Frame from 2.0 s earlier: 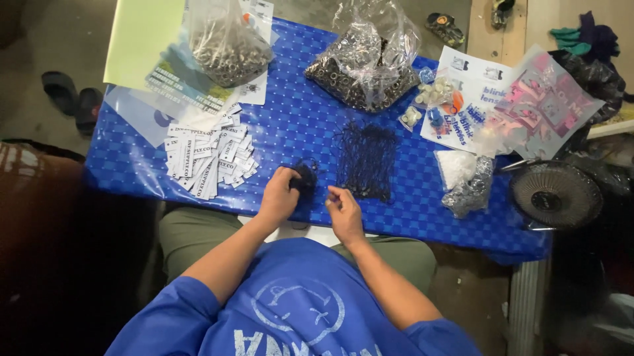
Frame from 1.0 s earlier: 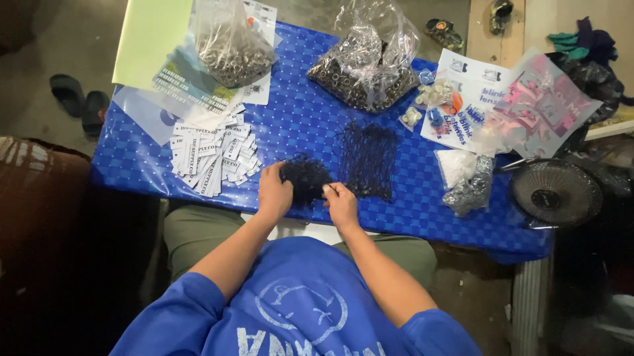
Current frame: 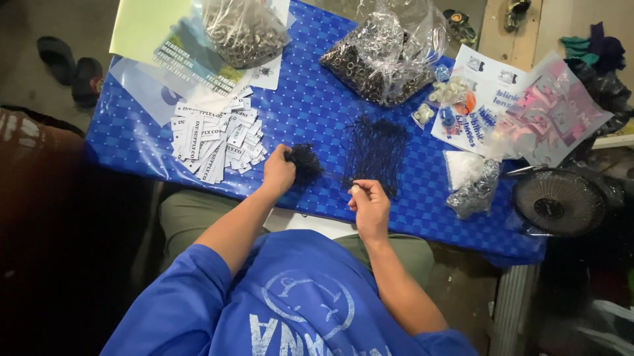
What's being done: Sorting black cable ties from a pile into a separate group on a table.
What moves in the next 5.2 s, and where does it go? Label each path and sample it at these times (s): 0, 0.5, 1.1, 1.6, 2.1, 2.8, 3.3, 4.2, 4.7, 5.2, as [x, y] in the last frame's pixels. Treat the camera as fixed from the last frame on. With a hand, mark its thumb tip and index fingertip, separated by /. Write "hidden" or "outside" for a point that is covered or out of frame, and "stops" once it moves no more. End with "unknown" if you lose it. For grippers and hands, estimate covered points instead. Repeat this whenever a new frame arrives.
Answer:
black cable tie: [335, 177] [346, 180] [336, 174] [337, 178] [336, 174] [339, 188] [377, 194] [395, 160] [381, 171] hidden
left hand: [288, 167]/[293, 157] [295, 172]/[293, 160] [331, 180]/[325, 159] [327, 182]/[323, 153] [328, 174]/[327, 175] [317, 180]/[315, 180] [309, 182]/[308, 182] [308, 195]/[308, 185] [298, 191]/[295, 184] [292, 210]/[296, 197]
right hand: [354, 188]/[354, 185] [360, 175]/[355, 176] [346, 171]/[342, 167] [347, 179]/[344, 172] [344, 182]/[344, 166] [347, 196]/[344, 190] [386, 195]/[385, 189] [398, 160]/[399, 160] [382, 187]/[383, 186] [370, 201]/[369, 198]

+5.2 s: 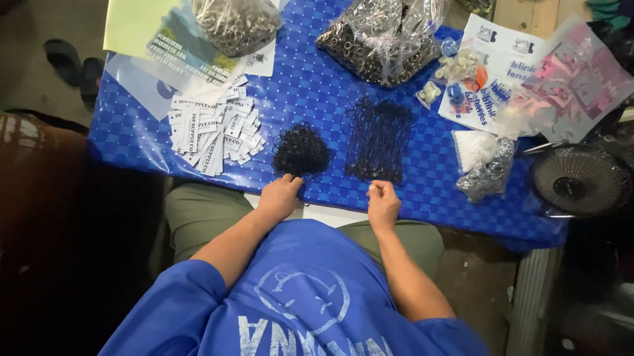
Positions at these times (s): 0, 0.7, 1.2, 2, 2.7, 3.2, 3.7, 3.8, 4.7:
black cable tie: hidden hidden [309, 166] [368, 166] [399, 145] [386, 155] [381, 159] [383, 158] hidden
left hand: [295, 201]/[299, 187] [307, 181]/[300, 182] [307, 141]/[308, 146] [296, 174]/[298, 169] [303, 177]/[302, 169] [300, 177]/[298, 170] [297, 171]/[292, 159] [296, 169]/[291, 156] [297, 150]/[293, 151]
right hand: [375, 189]/[374, 185] [335, 196]/[332, 181] [311, 175]/[309, 177] [373, 167]/[369, 161] [401, 147]/[400, 145] [384, 173]/[385, 170] [383, 178]/[383, 175] [383, 178]/[385, 174] [371, 180]/[371, 174]

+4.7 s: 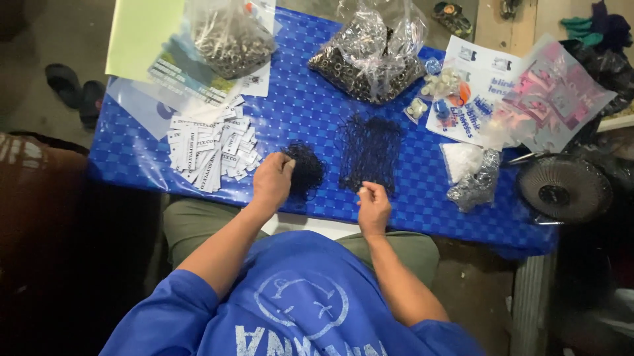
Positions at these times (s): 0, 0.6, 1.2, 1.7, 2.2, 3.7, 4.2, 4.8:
tangled bundle of black cable ties: [301, 168] [301, 165] [299, 167] [299, 167] [299, 167] [306, 179] stops
black cable tie: hidden [307, 185] [351, 180] [386, 135] [368, 154] hidden hidden hidden
left hand: [292, 163]/[288, 164] [302, 180]/[316, 164] [302, 184]/[302, 184] [303, 193]/[302, 188] [297, 193]/[296, 188] [304, 174]/[307, 166] [306, 176]/[311, 165] [311, 176]/[315, 166]
right hand: [365, 190]/[364, 185] [313, 191]/[307, 185] [357, 181]/[354, 180] [388, 134]/[385, 129] [368, 169]/[366, 164] [319, 189]/[318, 181] [328, 182]/[328, 179] [319, 178]/[320, 178]

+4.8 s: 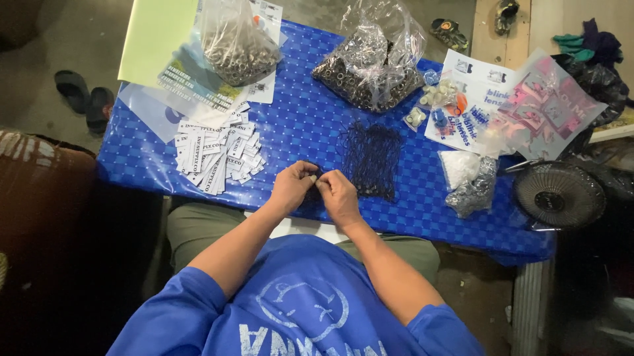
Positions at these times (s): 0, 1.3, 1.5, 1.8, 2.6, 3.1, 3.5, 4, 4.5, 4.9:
black cable tie: hidden hidden hidden [325, 182] [325, 183] [340, 174] [359, 161] [352, 165] [368, 155] [378, 152]
left hand: [311, 180]/[315, 170] [309, 182]/[315, 174] [307, 180]/[312, 172] [300, 177]/[305, 170] [320, 192]/[321, 189] [316, 185]/[313, 190] [313, 187]/[309, 192] [301, 189]/[298, 191] [304, 194]/[303, 195] [307, 190]/[307, 192]
right hand: [319, 182]/[320, 182] [328, 181]/[328, 178] [329, 180]/[330, 178] [333, 179]/[332, 179] [329, 179]/[327, 180] [344, 171]/[343, 168] [363, 161]/[361, 155] [351, 158]/[351, 165] [370, 152]/[369, 152] [381, 146]/[380, 149]

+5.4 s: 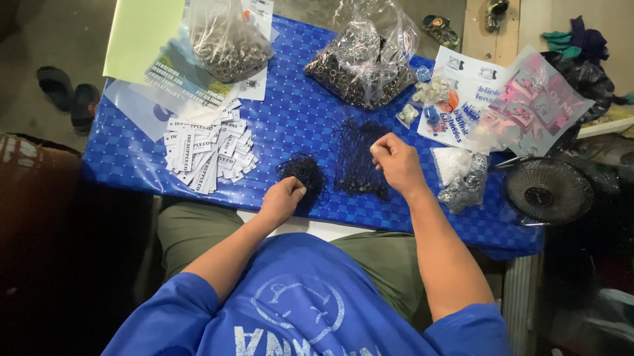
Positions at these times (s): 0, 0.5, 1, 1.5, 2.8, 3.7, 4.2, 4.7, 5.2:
black cable tie: [373, 151] [388, 149] [371, 173] hidden hidden hidden hidden hidden hidden
black cable tie: hidden hidden hidden hidden [316, 185] [319, 186] [322, 186] [378, 166] [403, 132]
left hand: [302, 190]/[302, 191] [297, 190]/[298, 186] [294, 190]/[292, 178] [295, 200]/[294, 173] [306, 186]/[305, 185] [312, 190]/[314, 164] [324, 197]/[326, 171] [310, 193]/[312, 194] [304, 195]/[304, 185]
right hand: [375, 148]/[374, 154] [391, 152]/[391, 147] [369, 192]/[371, 184] [309, 194]/[308, 186] [322, 183]/[321, 181] [324, 185]/[323, 182] [326, 188]/[322, 182] [380, 165]/[378, 159] [404, 134]/[404, 129]

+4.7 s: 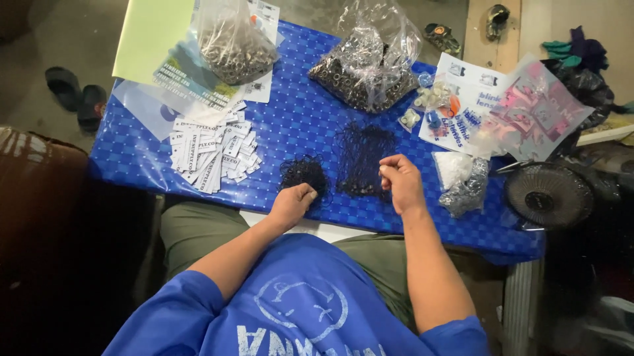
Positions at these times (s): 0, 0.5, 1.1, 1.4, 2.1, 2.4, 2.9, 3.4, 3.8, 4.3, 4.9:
black cable tie: [380, 170] [406, 136] [374, 176] hidden hidden hidden hidden hidden hidden hidden hidden
left hand: [313, 195]/[315, 197] [308, 197]/[308, 187] [306, 199]/[308, 192] [301, 199]/[302, 191] [292, 197]/[295, 196] [297, 192]/[297, 185] [290, 171]/[294, 174] [296, 179]/[290, 179] [291, 177]/[287, 178] [284, 173]/[280, 175] [278, 180]/[281, 174]
right hand: [382, 169]/[381, 163] [406, 139]/[407, 134] [372, 196]/[372, 188] [373, 199]/[375, 188] [311, 209]/[314, 204] [324, 200]/[323, 199] [327, 200]/[325, 200] [320, 183]/[320, 179] [311, 196]/[311, 192] [329, 199]/[326, 195] [338, 192]/[338, 186]

